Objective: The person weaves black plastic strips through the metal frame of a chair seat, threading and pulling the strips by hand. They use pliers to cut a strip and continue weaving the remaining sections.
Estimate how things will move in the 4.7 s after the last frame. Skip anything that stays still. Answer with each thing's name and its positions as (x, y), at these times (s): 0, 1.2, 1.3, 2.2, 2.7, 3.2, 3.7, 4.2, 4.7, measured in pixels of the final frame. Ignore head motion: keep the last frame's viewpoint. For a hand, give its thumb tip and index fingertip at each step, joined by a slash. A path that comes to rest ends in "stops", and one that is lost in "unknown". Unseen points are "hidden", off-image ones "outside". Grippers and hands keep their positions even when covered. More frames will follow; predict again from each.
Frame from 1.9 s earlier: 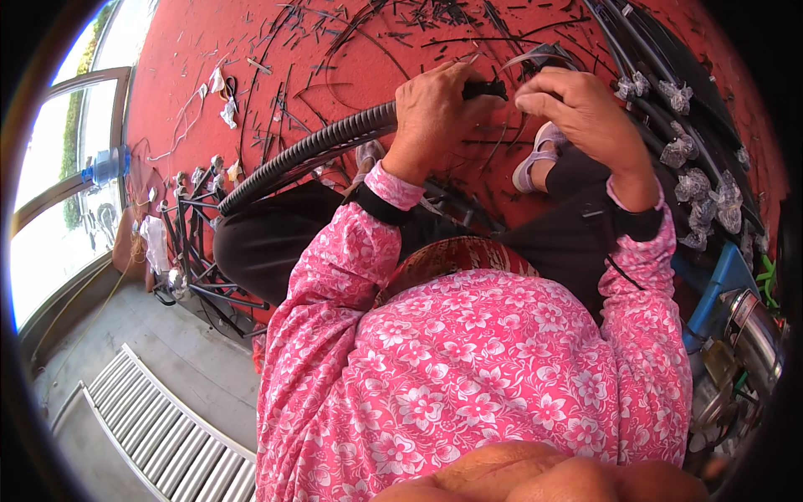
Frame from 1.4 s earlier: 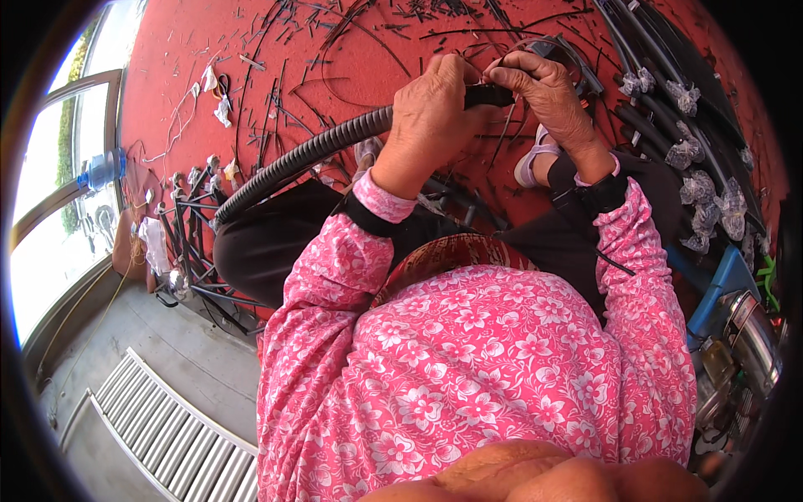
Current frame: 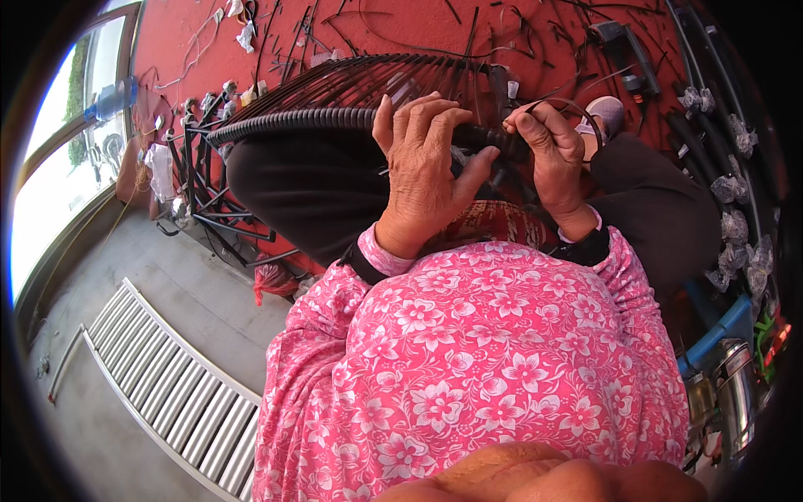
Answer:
thin black plastic strip: (561, 102) (556, 83) (555, 81) (555, 78) (551, 72) (555, 66) (554, 66) (550, 81) (528, 68)
left hand: (489, 152)/(470, 115) (489, 159)/(486, 124) (490, 156)/(485, 121) (486, 161)/(481, 126) (486, 157)/(475, 131) (492, 163)/(482, 126) (487, 165)/(478, 131) (486, 161)/(474, 131) (484, 158)/(469, 133)
right hand: (521, 115)/(512, 122) (508, 100)/(494, 115) (516, 99)/(500, 114) (519, 93)/(503, 107) (514, 89)/(499, 103) (512, 80)/(495, 92) (509, 81)/(493, 95) (499, 125)/(498, 127) (490, 112)/(481, 118)

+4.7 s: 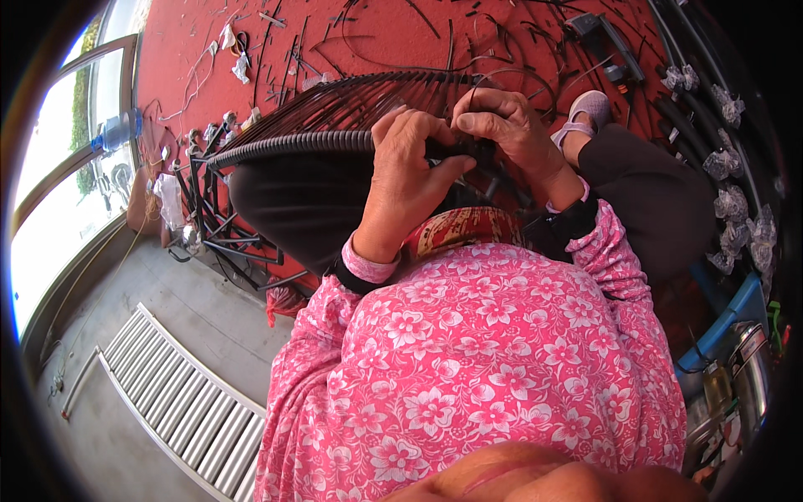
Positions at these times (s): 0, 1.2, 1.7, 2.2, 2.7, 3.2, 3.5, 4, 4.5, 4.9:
black woven chair seat frame: (364, 108) (353, 110) (354, 107) (354, 106) (359, 109) (352, 115) (346, 101) (359, 58) (362, 67) (364, 68)
thin black plastic strip: (496, 73) (508, 79) (512, 94) (514, 103) (509, 111) (507, 104) (495, 67) (475, 68) (475, 83) (461, 86)
left hand: (466, 165)/(448, 142) (472, 163)/(447, 145) (469, 166)/(445, 141) (469, 166)/(445, 138) (436, 165)/(408, 159) (432, 126)/(455, 134) (439, 96)/(451, 95) (410, 88)/(424, 91) (407, 97)/(420, 103) (418, 121)/(398, 111)
right hand: (464, 120)/(459, 127) (472, 98)/(463, 119) (477, 106)/(471, 121) (485, 112)/(475, 116) (479, 118)/(469, 122) (481, 112)/(470, 118) (476, 81)/(463, 87) (450, 77)/(442, 83) (452, 89)/(446, 92) (435, 98)/(428, 100)

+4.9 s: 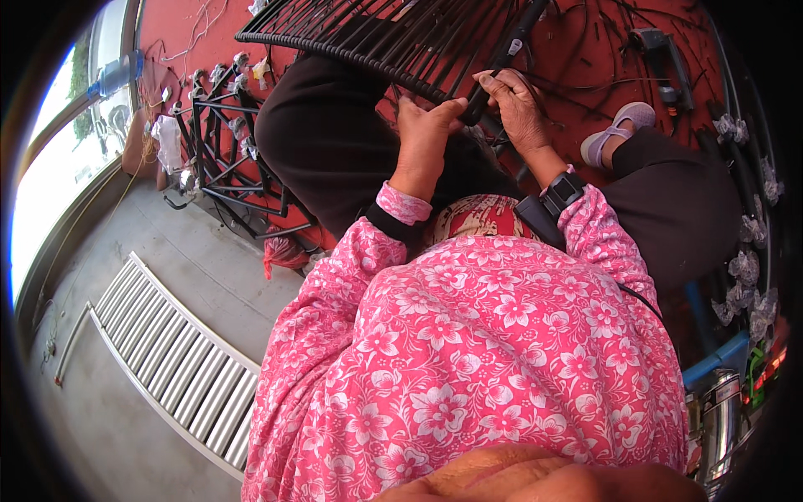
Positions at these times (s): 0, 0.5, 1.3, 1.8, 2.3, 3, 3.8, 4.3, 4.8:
black woven chair seat frame: (408, 30) (407, 24) (407, 25) (404, 25) (405, 26) (407, 22) (406, 25) (436, 31) outside
thin black plastic strip: (514, 73) (508, 68) (510, 71) (500, 75) (501, 75) (496, 65) (500, 58) (501, 62) (561, 37)
left hand: (461, 101)/(439, 84) (459, 106)/(449, 95) (463, 108)/(450, 92) (464, 107)/(449, 93) (461, 103)/(442, 85) (466, 102)/(444, 85) (448, 107)/(453, 95) (447, 105)/(453, 87) (490, 88)/(492, 56)
right hand: (484, 79)/(474, 79) (476, 77)/(472, 78) (475, 80)/(478, 92) (470, 85)/(474, 91) (470, 89)/(466, 89) (465, 82)/(474, 89) (467, 77)/(478, 83) (471, 65)/(480, 73) (537, 39)/(535, 39)

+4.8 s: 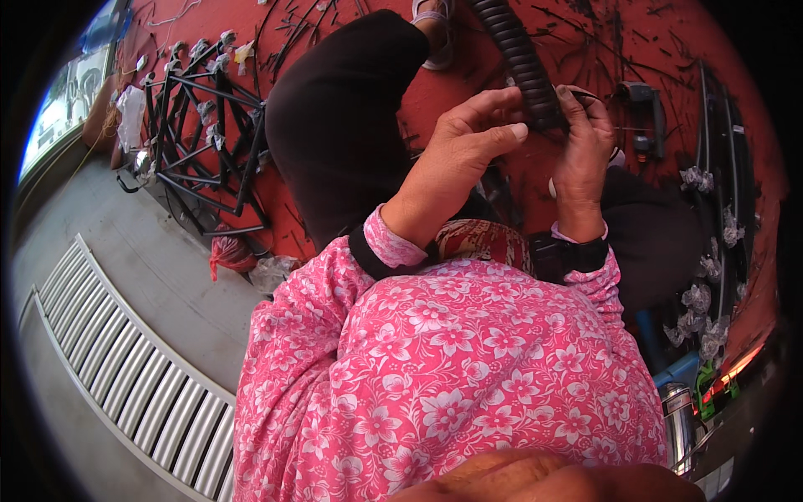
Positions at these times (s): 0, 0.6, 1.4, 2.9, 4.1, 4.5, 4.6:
black woven chair seat frame: (508, 31) (517, 12) (466, 14) (454, 25) (450, 28) stops
thin black plastic strip: (583, 92) (611, 96) (567, 108) (533, 114) (526, 123) (534, 113) (533, 115)
left hand: (522, 127)/(522, 96) (539, 94)/(550, 84) (499, 125)/(509, 105) (464, 122)/(452, 116) (451, 119)/(441, 117) (457, 129)/(450, 114) (457, 128)/(450, 113)
right hand: (561, 89)/(559, 87) (598, 87)/(591, 85) (550, 97)/(530, 95) (506, 115)/(502, 110) (491, 121)/(487, 121) (502, 110)/(498, 110) (501, 111)/(497, 111)

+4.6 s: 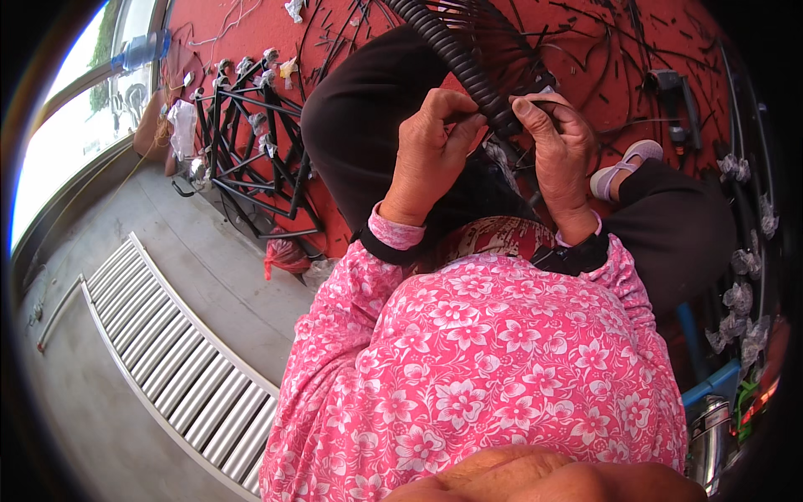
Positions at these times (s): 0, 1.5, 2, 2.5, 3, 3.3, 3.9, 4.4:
black woven chair seat frame: (462, 35) (450, 47) (437, 67) (436, 67) (446, 60) (447, 63) (451, 64) (422, 89)
thin black plastic strip: (550, 102) (527, 112) (499, 124) (497, 129) (476, 145) (483, 149) (477, 157) (474, 162)
left hand: (482, 121)/(473, 108) (460, 137)/(470, 126) (445, 155)/(455, 147) (459, 154)/(457, 153) (453, 155)/(448, 160) (457, 160)/(452, 164) (453, 173)/(447, 168) (452, 177)/(445, 167)
right hand: (519, 101)/(516, 102) (499, 117)/(491, 122) (467, 138)/(474, 138) (469, 139)/(482, 143) (499, 173)/(503, 186) (628, 90)/(632, 94) (669, 92)/(668, 99) (665, 120)/(679, 114)

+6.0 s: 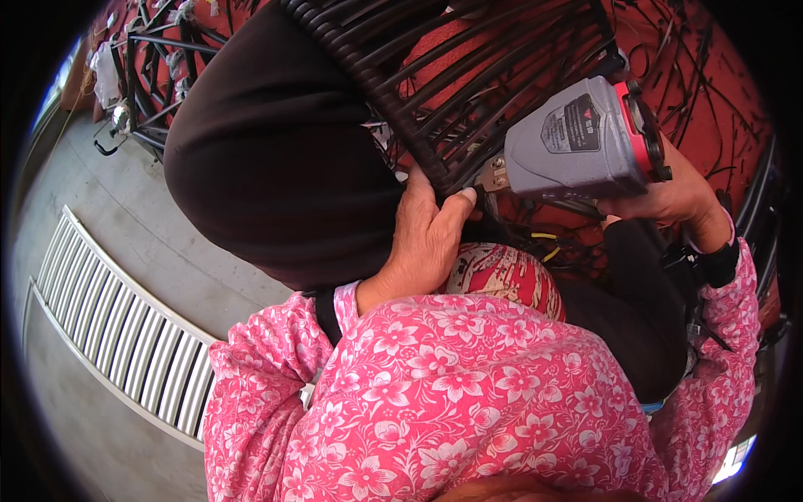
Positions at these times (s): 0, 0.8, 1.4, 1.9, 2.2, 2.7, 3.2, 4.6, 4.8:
black woven chair seat frame: (464, 56) (467, 61) (476, 57) (475, 18) (484, 16) (535, 61) (554, 28) (542, 21) (537, 17)
gray pneumatic staple gun: (583, 141) (579, 147) (576, 193) (712, 77) (698, 103) (700, 130) (700, 130) (700, 130) hidden
yellow-handled cutting pliers: (547, 245) (547, 245) (547, 245) (547, 245) (547, 245) (547, 245) hidden (546, 228) (541, 225)
left hand: (466, 191)/(459, 155) (468, 197)/(459, 156) (469, 190)/(460, 150) (465, 168)/(476, 152) (484, 186)/(492, 161) (494, 201)/(530, 162) (450, 145)/(475, 145) (421, 128)/(447, 129) (412, 135)/(439, 131)
right hand: (608, 206)/(583, 149) (610, 202)/(584, 155) (612, 211)/(597, 176) (709, 112)/(724, 93) (687, 108)/(704, 106) (541, 221)/(551, 171) (534, 296)/(552, 259) (543, 234)/(544, 234) (533, 233)/(536, 232)

